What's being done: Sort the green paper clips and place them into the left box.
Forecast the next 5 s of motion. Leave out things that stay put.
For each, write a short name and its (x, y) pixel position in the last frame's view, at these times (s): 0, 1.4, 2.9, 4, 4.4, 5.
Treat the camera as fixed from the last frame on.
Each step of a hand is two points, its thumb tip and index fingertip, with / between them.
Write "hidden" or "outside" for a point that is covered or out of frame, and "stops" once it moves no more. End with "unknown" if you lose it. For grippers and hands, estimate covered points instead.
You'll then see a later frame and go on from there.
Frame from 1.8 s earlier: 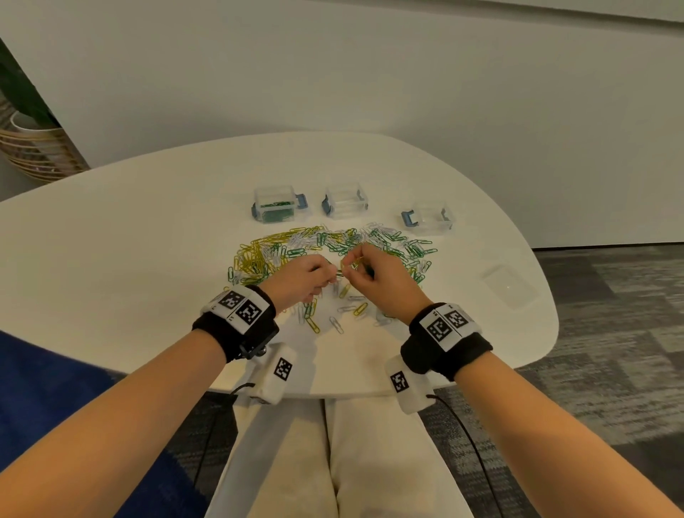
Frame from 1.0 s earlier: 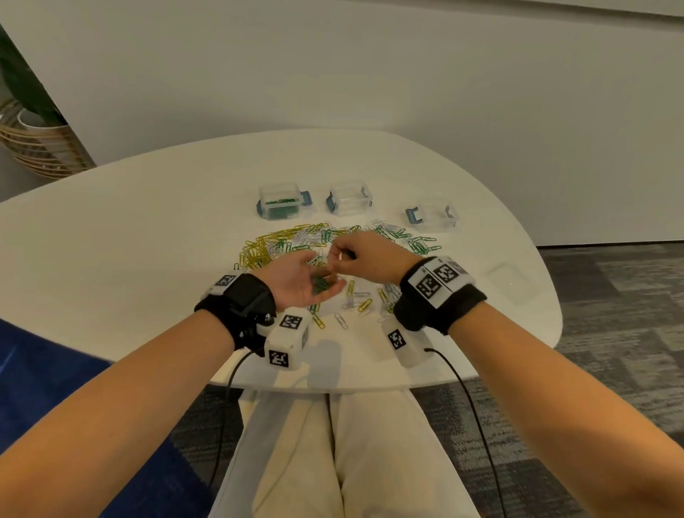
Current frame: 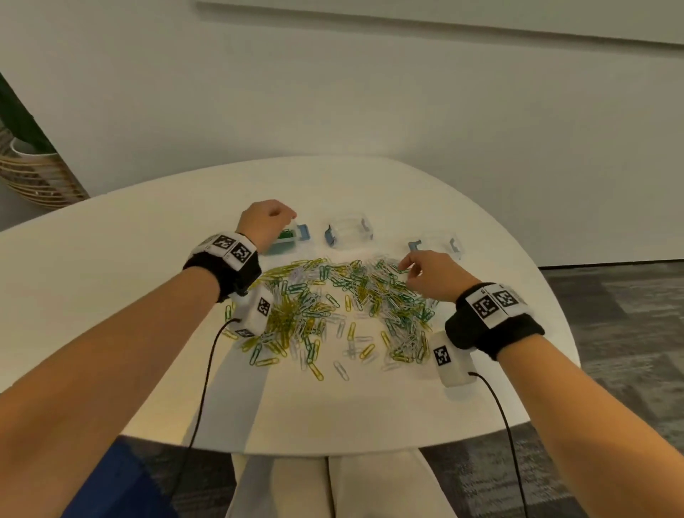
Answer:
pile of mixed yellow, green and white paper clips: (331, 304) (341, 322) (337, 301) (338, 299) (333, 305) (333, 305)
left hand: (289, 214)/(294, 219) (343, 357)/(288, 316) (305, 302)/(305, 290) (370, 327)/(361, 296) (390, 363)/(379, 352) (375, 326)/(373, 318)
right hand: (408, 280)/(400, 269) (333, 363)/(368, 351) (387, 286)/(377, 277) (424, 358)/(434, 341) (422, 347)/(413, 348) (419, 343)/(415, 348)

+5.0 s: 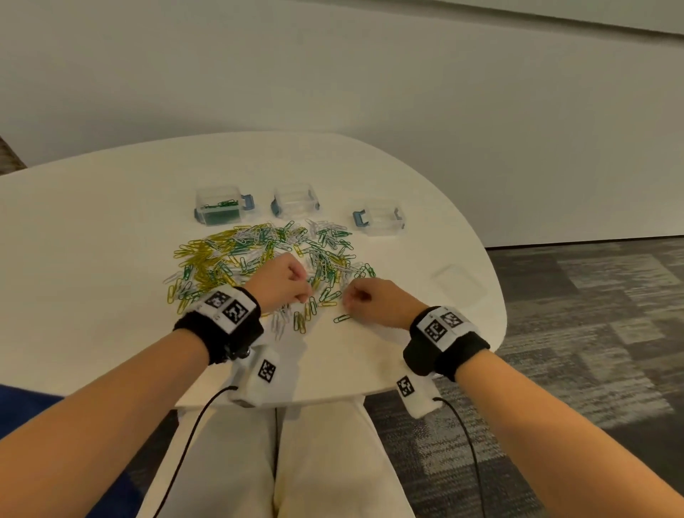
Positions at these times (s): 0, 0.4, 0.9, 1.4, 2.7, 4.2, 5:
left hand: (310, 288)/(307, 279) (323, 305)/(304, 307) (306, 276)/(304, 283) (306, 263)/(304, 273) (306, 285)/(305, 282) (293, 277)/(293, 274) (304, 248)/(305, 257)
right hand: (352, 303)/(348, 307) (343, 291)/(339, 289) (335, 293)/(327, 288) (331, 297)/(323, 292) (338, 283)/(343, 283) (332, 256)/(336, 261) (328, 279)/(336, 281)

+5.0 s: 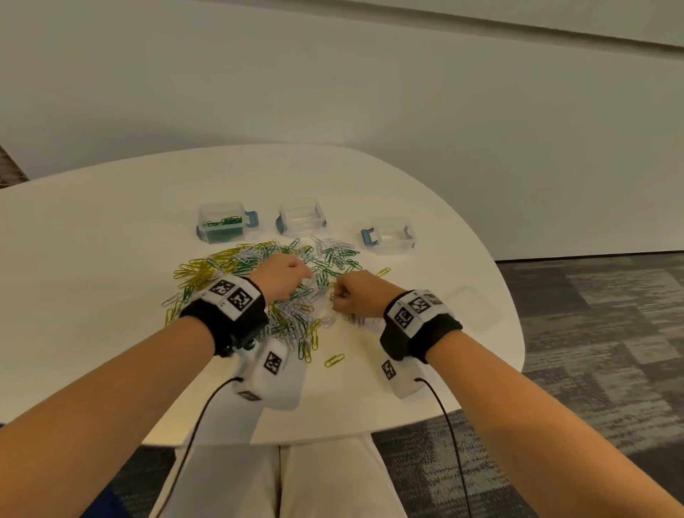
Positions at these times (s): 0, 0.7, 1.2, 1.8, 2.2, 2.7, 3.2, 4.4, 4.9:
left hand: (310, 269)/(312, 278) (260, 214)/(269, 215) (264, 218)/(266, 220) (268, 278)/(262, 268) (250, 317)/(248, 283) (285, 301)/(273, 265) (286, 299)/(273, 269) (290, 336)/(282, 329) (273, 313)/(285, 314)
right hand: (335, 302)/(344, 304) (346, 248)/(336, 249) (344, 271)/(343, 256) (354, 262)/(338, 266) (363, 319)/(359, 284) (274, 296)/(283, 268) (296, 298)/(295, 269) (321, 326)/(311, 324) (315, 326)/(321, 316)

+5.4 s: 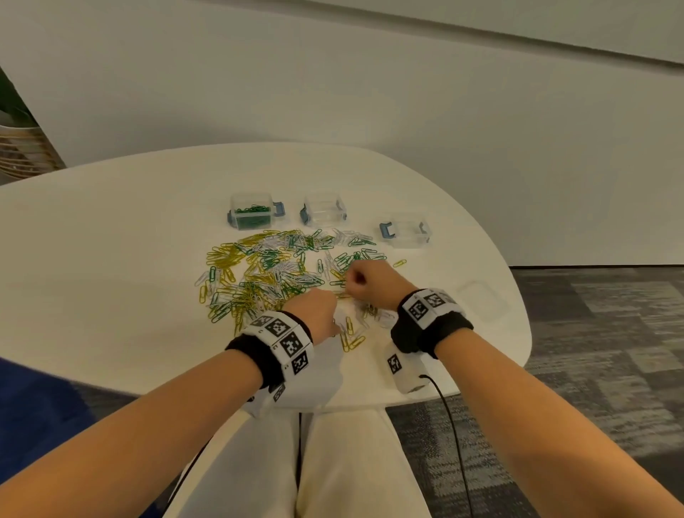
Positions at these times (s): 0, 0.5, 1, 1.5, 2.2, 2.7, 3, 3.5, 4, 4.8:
bunch of green paper clips: hidden hidden hidden hidden (319, 271) (296, 263) (295, 266) (294, 270) (303, 276) (305, 256)
left hand: (340, 323)/(324, 319) (334, 305)/(331, 302) (341, 254)/(334, 263) (339, 278)/(332, 281) (326, 256)/(337, 260) (308, 245)/(306, 251) (299, 249)/(297, 255) (304, 252)/(310, 260) (314, 256)/(328, 268) (315, 248)/(325, 251)
right hand: (348, 285)/(353, 289) (351, 281)/(357, 284) (376, 247)/(375, 255) (362, 279)/(370, 284) (358, 261)/(365, 261) (362, 258)/(339, 248) (354, 268)/(339, 259) (350, 274)/(358, 271) (351, 267)/(353, 262) (310, 265)/(315, 254)

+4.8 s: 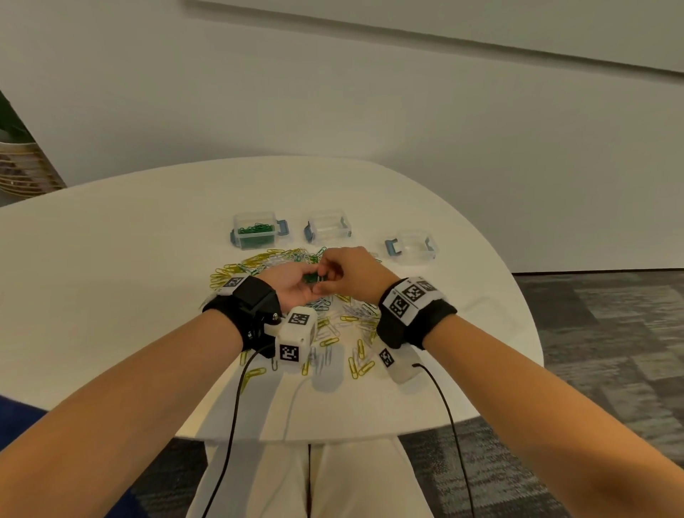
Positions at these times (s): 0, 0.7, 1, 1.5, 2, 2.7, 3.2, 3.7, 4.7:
bunch of green paper clips: (311, 278) (251, 209) hidden hidden hidden hidden hidden hidden hidden
left hand: (321, 269)/(332, 273) (249, 196)/(260, 197) (254, 196)/(264, 203) (272, 331)/(252, 284) (280, 328)/(274, 308) (310, 311)/(312, 296) (310, 308)/(310, 293) (303, 350)/(289, 343) (315, 297)/(320, 294)
right hand: (317, 288)/(322, 276) (353, 273)/(363, 278) (358, 279)/(360, 281) (359, 327)/(372, 293) (311, 322)/(312, 309) (344, 309)/(345, 292) (371, 301)/(355, 294) (340, 331)/(339, 326) (370, 293)/(361, 278)

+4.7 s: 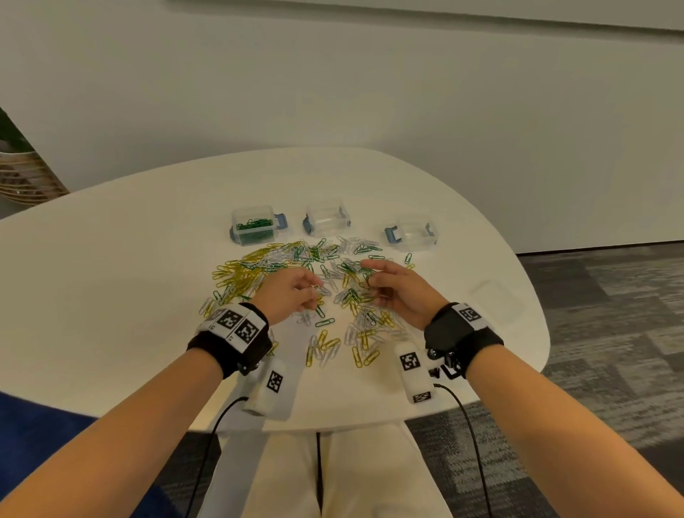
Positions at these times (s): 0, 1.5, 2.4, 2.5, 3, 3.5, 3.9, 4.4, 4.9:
left hand: (315, 289)/(320, 286) (303, 321)/(304, 312) (314, 317)/(315, 315) (309, 318)/(311, 316) (322, 270)/(344, 277) (325, 266)/(333, 279) (340, 299)/(332, 302) (339, 292)/(334, 285) (354, 278)/(348, 285)
right hand: (370, 282)/(360, 268) (359, 268)/(350, 284) (341, 307)/(348, 305) (341, 310)/(350, 309) (316, 279)/(316, 278) (368, 295)/(359, 293) (365, 279)/(365, 280) (353, 303)/(352, 300) (382, 288)/(385, 293)

